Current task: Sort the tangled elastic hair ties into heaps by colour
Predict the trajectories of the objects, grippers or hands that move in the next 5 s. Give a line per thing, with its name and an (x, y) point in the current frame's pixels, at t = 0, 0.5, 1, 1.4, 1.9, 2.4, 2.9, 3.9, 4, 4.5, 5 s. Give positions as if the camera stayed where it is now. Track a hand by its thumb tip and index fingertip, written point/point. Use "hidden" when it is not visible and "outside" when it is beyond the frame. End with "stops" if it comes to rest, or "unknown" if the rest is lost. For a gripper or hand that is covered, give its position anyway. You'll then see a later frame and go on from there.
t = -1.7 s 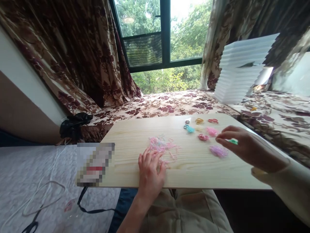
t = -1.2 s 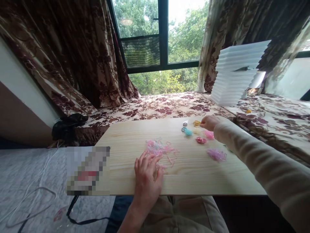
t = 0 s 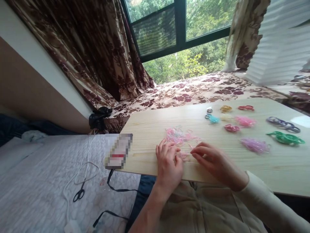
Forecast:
small pale yellow hair tie: hidden (188, 154) (186, 155) (186, 155) (186, 157) (185, 156) (189, 155) (248, 128) (244, 111) (230, 111) hidden
left hand: (174, 155)/(181, 152) (175, 157)/(180, 155) (177, 156)/(181, 156) (177, 155)/(181, 157) (178, 155)/(182, 157) (180, 155)/(183, 156) (180, 154)/(183, 156) (183, 155)/(184, 153) (183, 155)/(185, 152) stops
right hand: (193, 153)/(191, 157) (192, 154)/(189, 158) (192, 154)/(189, 158) (192, 154)/(189, 158) (190, 157)/(187, 156) (189, 157)/(188, 157) (191, 154)/(191, 158) (244, 127)/(243, 130) (246, 112)/(251, 118) (224, 106)/(225, 105) (223, 146)/(223, 149)

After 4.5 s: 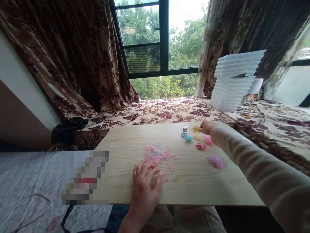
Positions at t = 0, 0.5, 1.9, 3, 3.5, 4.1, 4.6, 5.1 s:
small lilac hair tie: hidden hidden hidden hidden (164, 167) (189, 157) (217, 157) hidden
left hand: (158, 174)/(160, 173) (157, 174)/(159, 174) (152, 176)/(158, 170) (153, 177)/(159, 173) (153, 177)/(158, 168) (152, 176)/(157, 168) (151, 177)/(157, 169) (146, 175)/(152, 166)
right hand: (194, 126)/(195, 126) (192, 165)/(193, 167) (168, 173)/(160, 174) (172, 162)/(166, 166) (166, 165)/(167, 169) (190, 156)/(191, 161) (217, 156)/(219, 161) (188, 165)/(188, 168)

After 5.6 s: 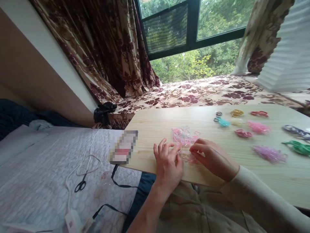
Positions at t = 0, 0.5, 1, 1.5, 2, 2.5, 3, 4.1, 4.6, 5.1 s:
small lilac hair tie: (190, 151) (189, 154) (195, 148) (282, 152) hidden hidden hidden hidden hidden hidden
small pink hair tie: hidden hidden hidden hidden hidden (203, 156) (198, 159) (201, 155) (207, 157) (209, 157)
left hand: (176, 155)/(181, 148) (176, 155)/(182, 147) (176, 155)/(182, 147) (175, 155)/(181, 150) (176, 155)/(183, 148) (191, 163)/(198, 161) (180, 155)/(188, 148) (180, 157)/(188, 151) (180, 157)/(188, 151) unknown
right hand: (191, 150)/(191, 155) (191, 151)/(192, 157) (197, 147)/(197, 153) (285, 150)/(284, 156) (264, 158)/(254, 156) (209, 157)/(201, 156) (211, 161)/(197, 161) (213, 158)/(200, 155) (216, 157)/(209, 157) (219, 156)/(212, 156)

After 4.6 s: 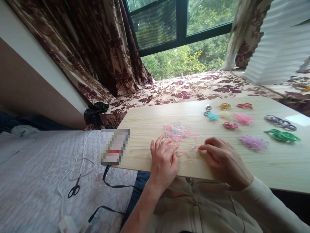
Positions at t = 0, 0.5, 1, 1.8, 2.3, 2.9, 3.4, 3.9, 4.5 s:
small pink hair tie: (198, 150) (199, 150) (200, 150) (226, 144) (256, 116) (260, 113) hidden hidden hidden
right hand: (205, 149)/(199, 150) (208, 148)/(202, 149) (206, 149)/(202, 148) (230, 143)/(228, 147) (255, 113)/(259, 118) (263, 111)/(263, 116) (205, 146)/(204, 151) (199, 148)/(199, 153) (203, 150)/(200, 152)

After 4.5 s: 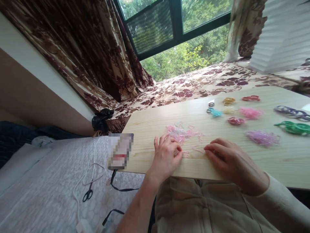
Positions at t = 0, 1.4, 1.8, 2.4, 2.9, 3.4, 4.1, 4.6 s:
small pink hair tie: (186, 154) (197, 149) (203, 153) (207, 156) (209, 155) (208, 153) (261, 104) hidden
left hand: (180, 151)/(182, 152) (192, 151)/(195, 153) (196, 154)/(199, 150) (196, 152)/(199, 159) (198, 151)/(204, 162) (198, 151)/(203, 161) (172, 144)/(174, 144) (172, 143)/(175, 142)
right hand: (207, 150)/(204, 151) (205, 154)/(198, 149) (206, 151)/(203, 157) (209, 152)/(209, 163) (214, 152)/(211, 164) (209, 153)/(208, 160) (260, 101)/(263, 107) unknown

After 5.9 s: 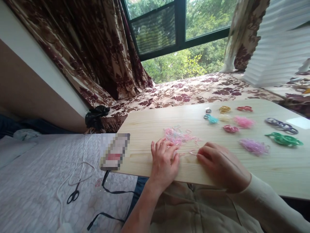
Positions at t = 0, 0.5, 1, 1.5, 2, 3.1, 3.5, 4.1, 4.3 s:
small pink hair tie: (193, 153) (190, 154) (191, 156) (191, 155) (192, 155) (255, 118) (248, 120) hidden hidden
left hand: (175, 153)/(180, 149) (182, 153)/(187, 149) (183, 154)/(187, 155) (183, 154)/(187, 157) (184, 155)/(187, 157) (179, 152)/(184, 152) stops
right hand: (198, 153)/(201, 160) (194, 154)/(196, 160) (195, 155)/(195, 161) (195, 154)/(191, 154) (194, 154)/(192, 158) (255, 115)/(256, 120) (255, 117)/(248, 120) (254, 133)/(243, 132) (226, 152)/(215, 150)

